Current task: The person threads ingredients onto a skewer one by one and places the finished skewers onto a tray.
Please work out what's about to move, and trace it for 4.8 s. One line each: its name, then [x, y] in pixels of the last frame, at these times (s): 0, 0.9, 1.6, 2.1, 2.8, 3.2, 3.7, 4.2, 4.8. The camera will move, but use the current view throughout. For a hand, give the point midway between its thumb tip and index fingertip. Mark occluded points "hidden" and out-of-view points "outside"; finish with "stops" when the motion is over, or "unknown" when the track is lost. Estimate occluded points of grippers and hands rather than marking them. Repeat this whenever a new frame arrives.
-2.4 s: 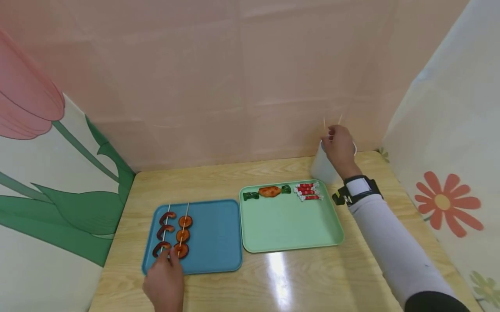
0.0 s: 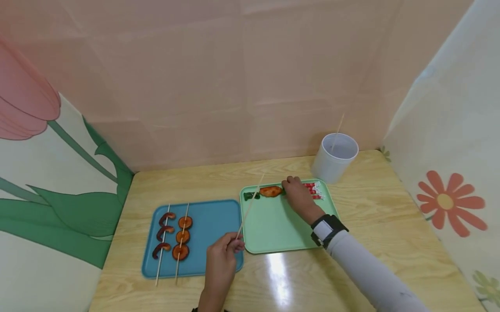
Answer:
wooden skewer: [250, 208] [254, 203] [256, 208] [255, 208] [257, 209] [255, 208] [252, 194] [241, 194] [241, 198]
green toy pepper piece: [284, 190] [280, 167] [276, 177] [276, 177] [278, 176] [269, 182] [243, 224] [232, 226] [233, 229]
left hand: [254, 239] [252, 236] [253, 237] [253, 236] [257, 238] [260, 239] [254, 233] [244, 233] [245, 234]
right hand: [298, 190] [291, 168] [290, 180] [290, 179] [290, 179] [280, 184] [255, 226] [278, 195] [281, 190]

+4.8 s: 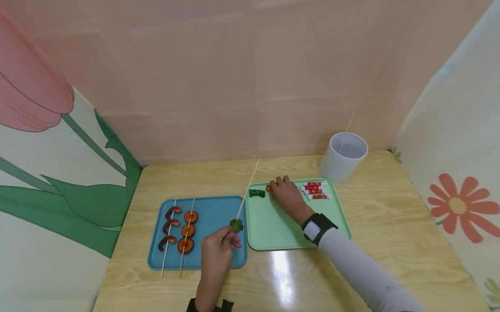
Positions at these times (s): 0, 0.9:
orange toy chicken wing: [270, 188] [284, 158]
right hand: [286, 188] [297, 154]

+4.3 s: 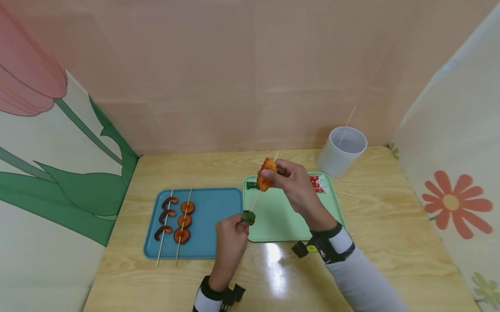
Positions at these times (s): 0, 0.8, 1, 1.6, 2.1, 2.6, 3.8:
wooden skewer: [259, 191] [255, 191] [255, 194] [253, 198] [256, 192] [245, 189] [243, 193]
green toy pepper piece: [248, 217] [245, 219] [245, 221] [243, 223] [248, 219] [237, 214] [234, 218]
orange toy chicken wing: [266, 174] [255, 189] [254, 193] [251, 202] [254, 197] [244, 191] [241, 196]
green toy pepper piece: [252, 185] [252, 185] [252, 185] [252, 185] [252, 185] hidden [259, 158]
left hand: [260, 227] [258, 228] [256, 231] [256, 233] [264, 225] [253, 223] [248, 227]
right hand: [274, 170] [262, 186] [262, 190] [259, 198] [263, 194] [262, 179] [273, 156]

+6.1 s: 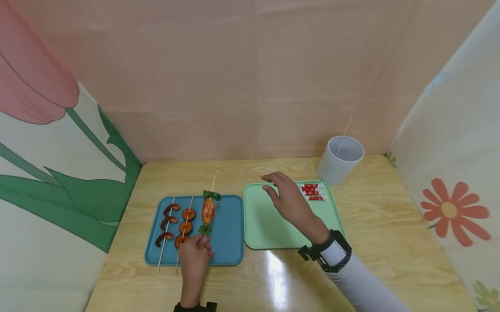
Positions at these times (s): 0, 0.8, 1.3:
wooden skewer: [209, 211] [203, 228] [203, 229]
green toy pepper piece: [205, 230] [199, 240] [199, 242]
orange toy chicken wing: [209, 211] [203, 223] [203, 225]
green toy pepper piece: [212, 195] [206, 209] [207, 211]
left hand: [220, 241] [213, 249] [213, 254]
right hand: [275, 182] [291, 186] [327, 162]

